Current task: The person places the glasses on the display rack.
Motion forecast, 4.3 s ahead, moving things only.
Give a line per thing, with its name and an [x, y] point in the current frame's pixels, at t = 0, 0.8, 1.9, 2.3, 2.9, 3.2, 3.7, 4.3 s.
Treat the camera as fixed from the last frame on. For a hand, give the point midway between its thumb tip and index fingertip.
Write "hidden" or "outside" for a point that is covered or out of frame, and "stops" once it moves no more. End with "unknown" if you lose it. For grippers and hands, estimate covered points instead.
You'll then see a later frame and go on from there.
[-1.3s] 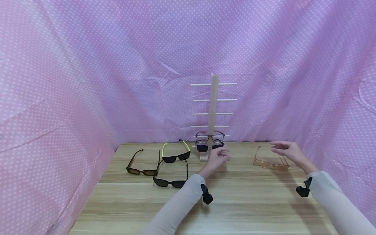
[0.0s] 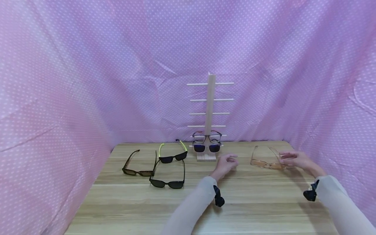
translucent orange glasses: [267, 164] [262, 164] [253, 163] [254, 164] [255, 162] [255, 159] [255, 156] [252, 154]
left hand: [238, 162] [242, 163] [240, 163] [242, 165] [242, 162] [243, 159] [242, 156] [239, 153]
right hand: [281, 160] [276, 164] [267, 166] [269, 167] [270, 165] [270, 162] [269, 160] [266, 157]

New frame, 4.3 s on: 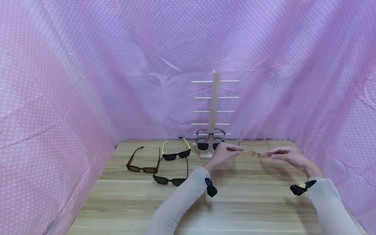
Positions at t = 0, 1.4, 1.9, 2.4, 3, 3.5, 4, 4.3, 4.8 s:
translucent orange glasses: [256, 153] [239, 149] [230, 150] [220, 152] [212, 149] [212, 143] [212, 137] stops
left hand: [242, 152] [222, 149] [213, 150] [203, 152] [195, 150] [195, 144] [196, 138] stops
right hand: [271, 156] [256, 152] [248, 152] [238, 153] [231, 151] [229, 143] [229, 135] stops

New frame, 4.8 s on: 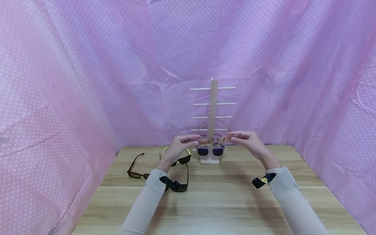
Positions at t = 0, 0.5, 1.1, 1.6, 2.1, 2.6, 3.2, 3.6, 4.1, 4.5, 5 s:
translucent orange glasses: [213, 140] [213, 140] [213, 139] [213, 139] [212, 135] [212, 135] [212, 134] [212, 133] [212, 132] stops
left hand: [197, 140] [196, 140] [197, 138] [198, 138] [196, 134] [195, 132] [195, 132] [196, 131] [195, 129] stops
right hand: [229, 137] [229, 139] [230, 138] [230, 137] [229, 134] [228, 134] [228, 134] [229, 132] [227, 128] stops

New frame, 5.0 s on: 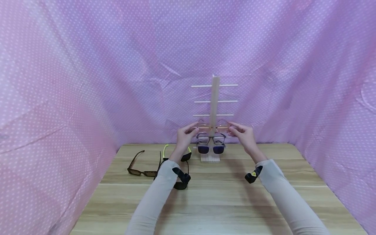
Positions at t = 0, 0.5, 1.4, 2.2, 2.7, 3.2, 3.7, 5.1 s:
left hand: [197, 126] [196, 126] [197, 125] [196, 125] [194, 126] [187, 128] [177, 133] [160, 153]
right hand: [229, 126] [228, 125] [229, 125] [230, 125] [230, 126] [232, 128] [229, 137] [195, 155]

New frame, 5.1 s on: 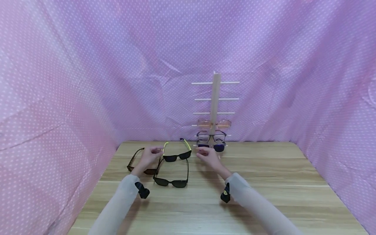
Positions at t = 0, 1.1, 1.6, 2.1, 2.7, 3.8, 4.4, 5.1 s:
black sunglasses with yellow arms: [177, 157] [177, 157] [177, 157] [177, 158] [177, 155] [173, 150] [169, 145] [172, 142]
left hand: [160, 152] [161, 157] [162, 159] [163, 159] [162, 155] [155, 147] [150, 141] [152, 141]
right hand: [195, 153] [188, 153] [188, 154] [188, 155] [189, 154] [186, 148] [184, 142] [188, 137]

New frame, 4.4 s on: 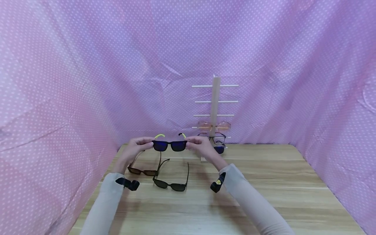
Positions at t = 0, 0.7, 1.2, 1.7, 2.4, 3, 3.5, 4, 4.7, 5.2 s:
black sunglasses with yellow arms: [169, 146] [172, 142] [178, 137] [191, 135] [208, 134] [216, 131] [217, 129] [216, 127] [215, 124] [213, 122]
left hand: [151, 142] [153, 142] [158, 136] [169, 133] [185, 132] [194, 129] [196, 126] [196, 123] [196, 121] [195, 118]
right hand: [184, 143] [189, 138] [196, 132] [210, 130] [228, 131] [236, 128] [237, 126] [235, 123] [233, 120] [231, 117]

